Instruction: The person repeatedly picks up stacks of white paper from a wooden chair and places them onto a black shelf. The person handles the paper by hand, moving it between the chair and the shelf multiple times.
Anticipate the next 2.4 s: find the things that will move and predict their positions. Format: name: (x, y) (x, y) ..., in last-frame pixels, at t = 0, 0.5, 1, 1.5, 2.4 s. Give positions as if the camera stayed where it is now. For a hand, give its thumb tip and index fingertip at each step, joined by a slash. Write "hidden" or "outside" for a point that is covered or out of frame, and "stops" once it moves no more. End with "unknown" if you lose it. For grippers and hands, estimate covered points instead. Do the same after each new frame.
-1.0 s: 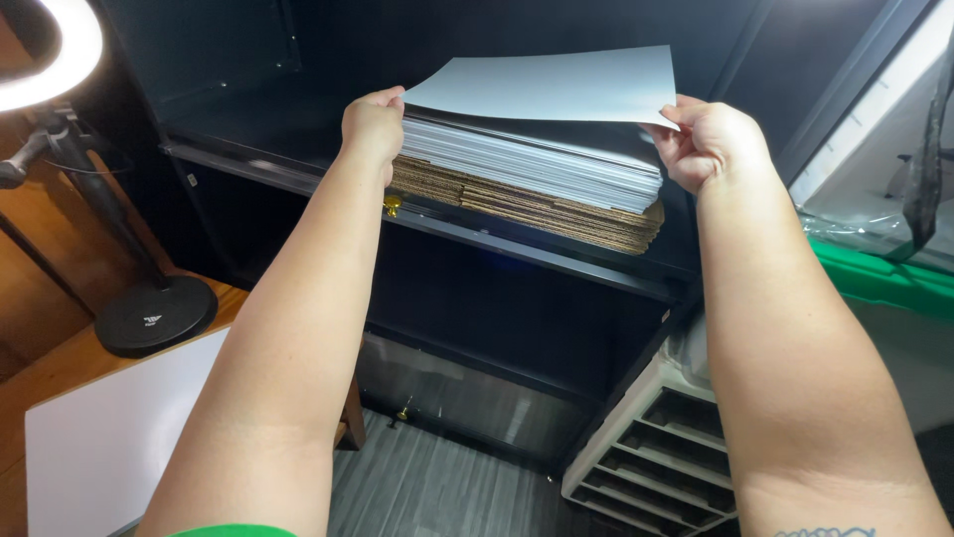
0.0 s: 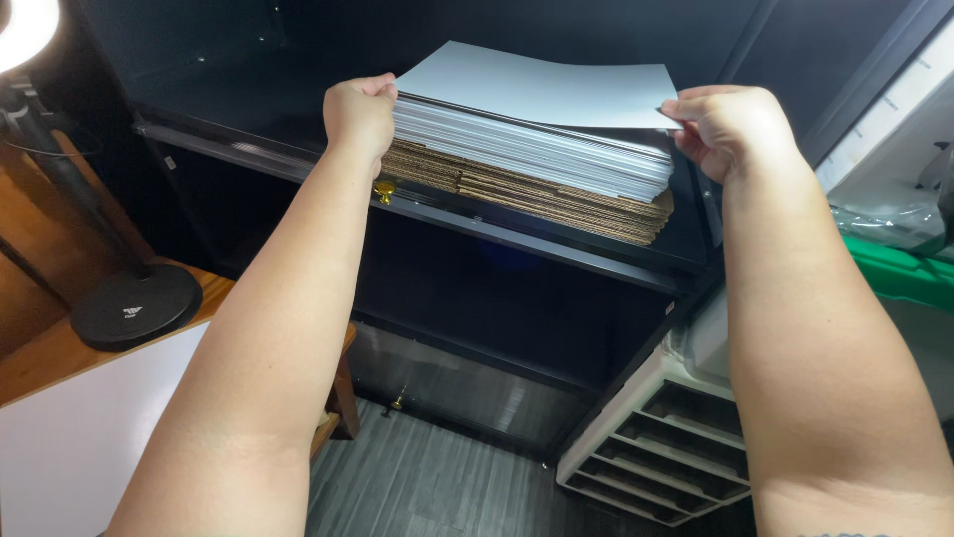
left hand: (394, 88)/(395, 76) (391, 88)/(395, 75) (381, 94)/(386, 84) (253, 375)/(253, 355) outside
right hand: (662, 106)/(675, 97) (657, 126)/(673, 118) (668, 140)/(666, 137) (533, 275)/(525, 266) (290, 456)/(276, 410)

